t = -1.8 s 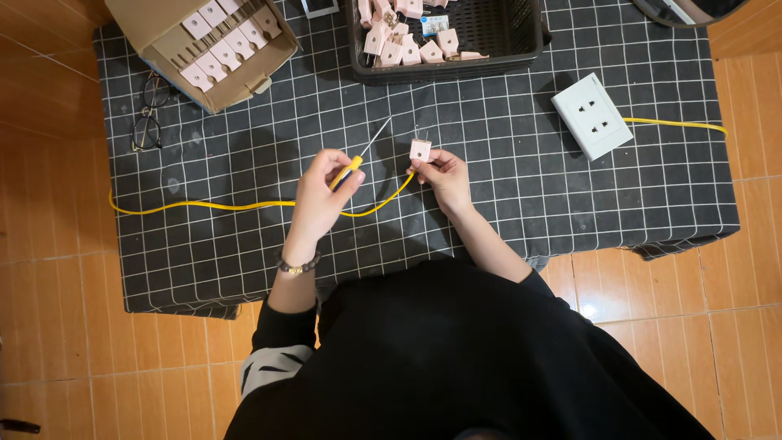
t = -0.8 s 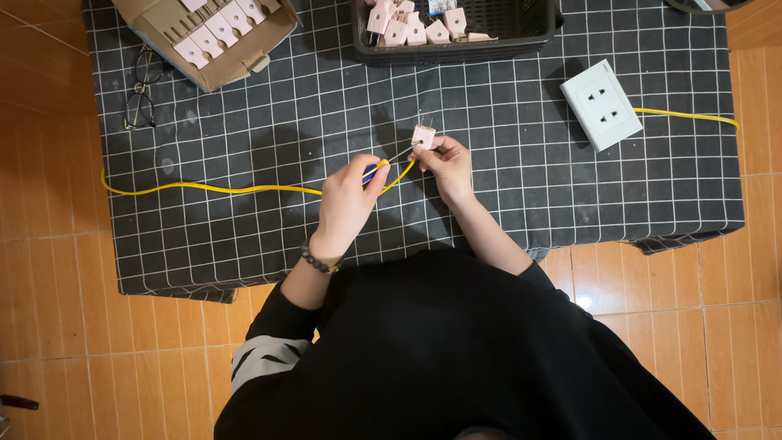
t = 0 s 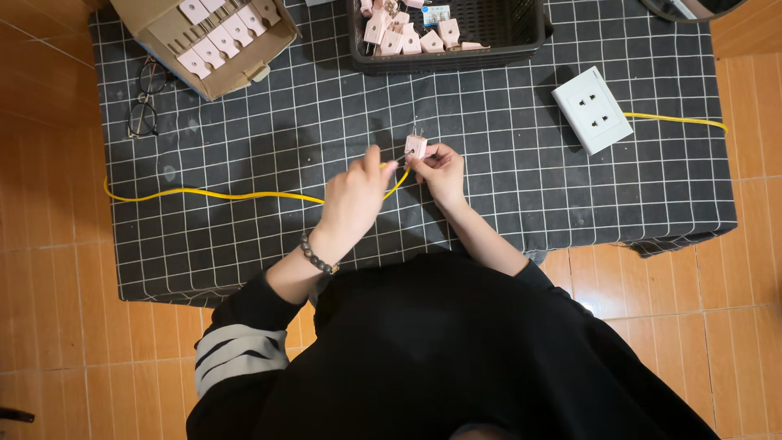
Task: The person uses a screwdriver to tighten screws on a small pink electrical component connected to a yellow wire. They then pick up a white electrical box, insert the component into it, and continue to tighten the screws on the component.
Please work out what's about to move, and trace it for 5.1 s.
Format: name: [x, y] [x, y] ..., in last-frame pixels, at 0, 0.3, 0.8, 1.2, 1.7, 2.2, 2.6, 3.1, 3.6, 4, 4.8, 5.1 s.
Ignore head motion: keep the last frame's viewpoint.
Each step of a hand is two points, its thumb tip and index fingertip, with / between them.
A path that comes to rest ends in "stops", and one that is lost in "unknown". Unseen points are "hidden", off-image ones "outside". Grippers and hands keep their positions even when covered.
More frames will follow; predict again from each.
yellow-handled screwdriver: [386, 165] [399, 162] [389, 163] [399, 162] [390, 162] [364, 151] [345, 144] [324, 135] stops
pink plug body: [415, 147] [414, 148] [417, 148] [416, 148] [415, 151] [411, 152] [408, 153] [422, 148] [427, 169] [415, 208] [406, 199] [400, 177]
white socket box with cord: [593, 110] [593, 110] [593, 110] [593, 110] [593, 110] [593, 110] [593, 110] [593, 110] [593, 110] [593, 110] [582, 102] [442, 150]
yellow plug wire: [250, 196] [247, 196] [249, 197] [248, 197] [248, 197] [248, 197] [247, 197] [251, 195] [252, 188] [251, 213] [245, 219] [245, 211]
left hand: [394, 166]/[374, 154] [398, 170]/[395, 165] [401, 166]/[383, 148] [391, 171]/[400, 167] [396, 168]/[391, 143] [401, 171]/[402, 150] [396, 168]/[405, 169] [338, 141]/[340, 128] [419, 202]/[410, 166] [420, 215]/[421, 189] [406, 209]/[408, 190] [403, 187]/[403, 169]
right hand: [399, 150]/[412, 148] [399, 151]/[410, 148] [399, 151]/[410, 148] [400, 152]/[411, 149] [397, 153]/[409, 148] [395, 154]/[406, 149] [393, 158]/[406, 151] [409, 150]/[417, 121] [428, 167]/[412, 148] [417, 182]/[409, 199] [560, 120]/[609, 76] [449, 182]/[456, 129]

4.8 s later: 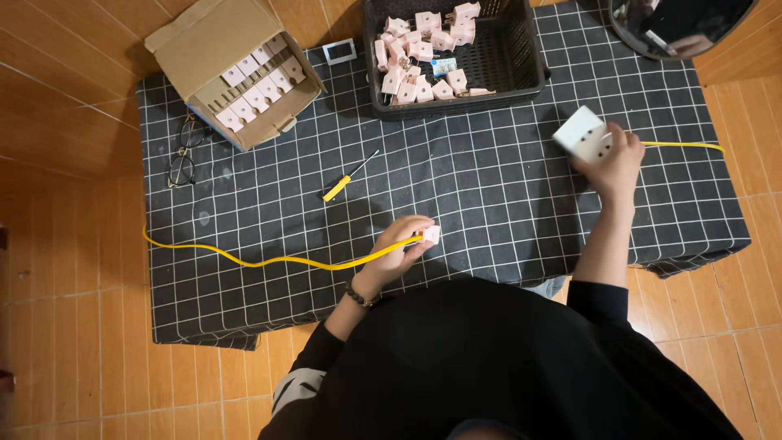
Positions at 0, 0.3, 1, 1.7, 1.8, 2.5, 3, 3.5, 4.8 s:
pink plug body: [430, 233] [423, 213] [407, 201] stops
white socket box with cord: [586, 137] [460, 186] [429, 205] stops
left hand: [430, 243]/[431, 224] [426, 222]/[426, 205] [420, 208]/[419, 190] [426, 232]/[408, 181] [427, 231]/[408, 181] [427, 231]/[407, 179] [427, 229]/[407, 177] [426, 229]/[407, 178] [427, 231]/[412, 181]
right hand: [567, 153]/[608, 113] [466, 215]/[470, 166] [423, 232]/[427, 182] [428, 235]/[436, 174] [428, 235]/[435, 176] [429, 234]/[438, 173] [428, 234]/[442, 170] [428, 234]/[438, 173] [429, 235]/[429, 186]

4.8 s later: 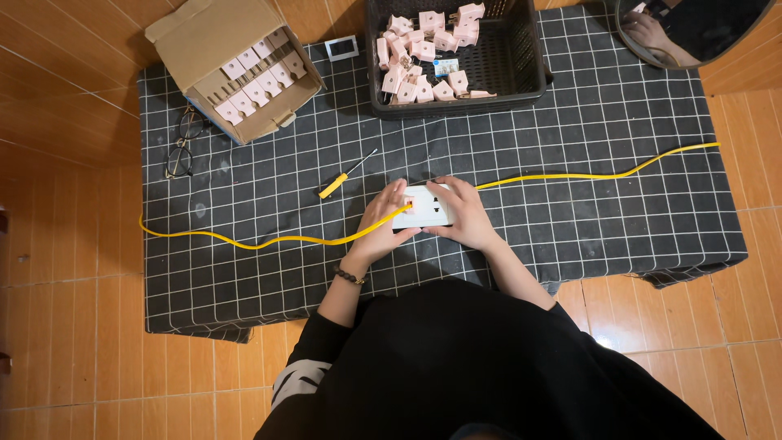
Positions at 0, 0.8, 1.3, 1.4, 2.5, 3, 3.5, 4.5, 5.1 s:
white socket box with cord: [424, 205] [424, 205] [425, 205] [424, 205] [424, 205] [424, 206] [424, 206] [425, 206] [558, 167]
left hand: [422, 229]/[408, 178] [420, 230]/[409, 182] [422, 229]/[407, 176] [421, 227]/[401, 174] [420, 229]/[408, 179] [421, 229]/[403, 176] [421, 228]/[403, 175] [417, 213]/[416, 189] [411, 201]/[404, 181]
right hand: [423, 233]/[425, 184] [424, 233]/[424, 185] [423, 233]/[426, 179] [422, 232]/[436, 170] [423, 233]/[426, 181] [422, 231]/[432, 172] [422, 231]/[432, 172] [421, 232]/[424, 182] [527, 178]/[593, 156]

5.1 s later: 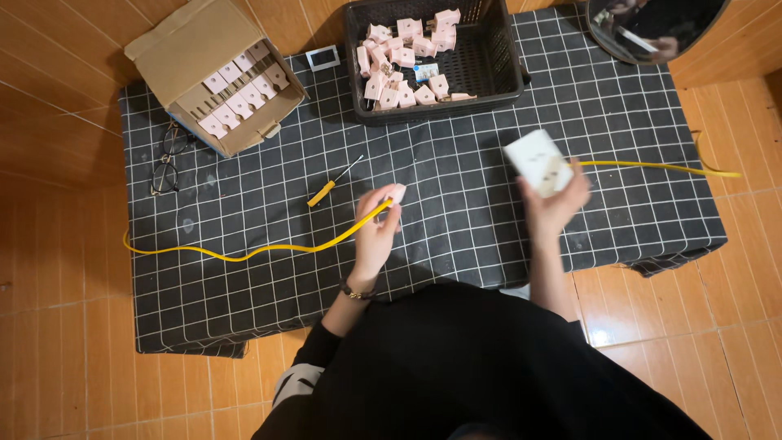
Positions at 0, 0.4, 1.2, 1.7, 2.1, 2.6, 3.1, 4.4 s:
yellow-handled screwdriver: [331, 183] [331, 183] [331, 183] [336, 183] [379, 198] [386, 195] [375, 191] [379, 186]
pink plug body: [395, 196] [413, 192] [417, 175] [418, 174] [417, 174] [417, 176] [418, 177] [423, 174]
white socket box with cord: [540, 164] [581, 165] stops
yellow plug wire: [259, 251] [266, 236] [271, 221] [273, 221] [274, 220] [273, 222] [274, 219] [274, 215]
left hand: [399, 205]/[391, 185] [395, 202]/[403, 192] [427, 217]/[428, 201] [323, 186]/[328, 174] [378, 210]/[377, 194] [381, 205]/[389, 188] [368, 195]/[373, 183] [380, 189]/[378, 176]
right hand: [512, 176]/[573, 151] [550, 177]/[620, 162] [424, 157]/[402, 146] [424, 158]/[401, 149] [423, 158]/[401, 149] [419, 165]/[407, 152] [417, 169]/[411, 154] [420, 163]/[416, 150]

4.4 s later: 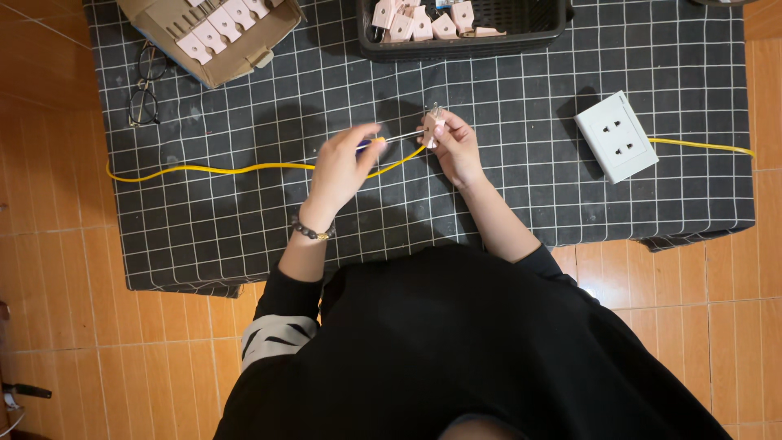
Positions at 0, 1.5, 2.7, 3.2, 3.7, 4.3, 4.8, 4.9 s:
yellow-handled screwdriver: [381, 141] [380, 147] [381, 176] [378, 186] [393, 191] [401, 170] [378, 148] [378, 149]
pink plug body: [433, 130] [426, 132] [480, 108] stops
pink plug cover: hidden [435, 117] [461, 115] [458, 119] [506, 108] stops
metal plug prong: hidden hidden [398, 100] [389, 105] [416, 120] stops
left hand: [382, 143]/[381, 129] [370, 142]/[374, 141] [383, 169]/[378, 165] [380, 177]/[376, 172] [395, 184]/[390, 180] [404, 180]/[401, 158] [376, 157]/[377, 146] [377, 157]/[378, 147]
right hand: [430, 117]/[427, 99] [428, 111]/[424, 101] [443, 111]/[472, 79] [383, 138]/[372, 117] [452, 105]/[450, 86] [429, 117]/[427, 105] stops

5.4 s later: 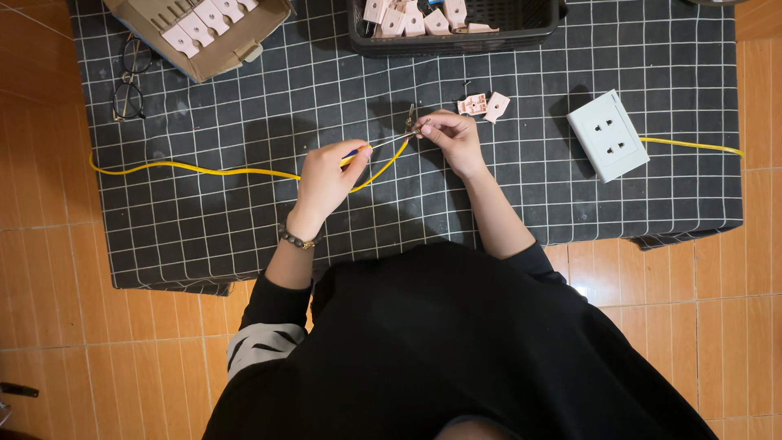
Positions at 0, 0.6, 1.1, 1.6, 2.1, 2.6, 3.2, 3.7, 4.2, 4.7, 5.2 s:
yellow-handled screwdriver: [368, 148] [372, 147] [373, 143] [375, 149] [401, 170] [407, 169] [368, 148] [366, 146] [367, 147] [368, 145] [343, 133]
metal plug prong: [411, 119] [417, 118] [418, 118] [419, 116] [416, 116] [424, 110] [431, 95] stops
left hand: [368, 155]/[369, 145] [365, 152]/[373, 137] [373, 153]/[370, 127] [378, 155]/[369, 153] [404, 175]/[401, 166] [407, 175]/[403, 165] [368, 157]/[369, 145] [364, 154]/[367, 142] [361, 143]/[366, 146] [364, 150]/[369, 133] [345, 134]/[342, 127]
right hand: [413, 122]/[413, 113] [419, 119]/[419, 111] [420, 116]/[419, 110] [421, 113]/[423, 102] [425, 109]/[424, 100] [415, 114]/[417, 95] [423, 114]/[417, 107] [418, 116]/[415, 107] [413, 122]/[413, 116] [416, 118]/[416, 112] [423, 113]/[421, 104]

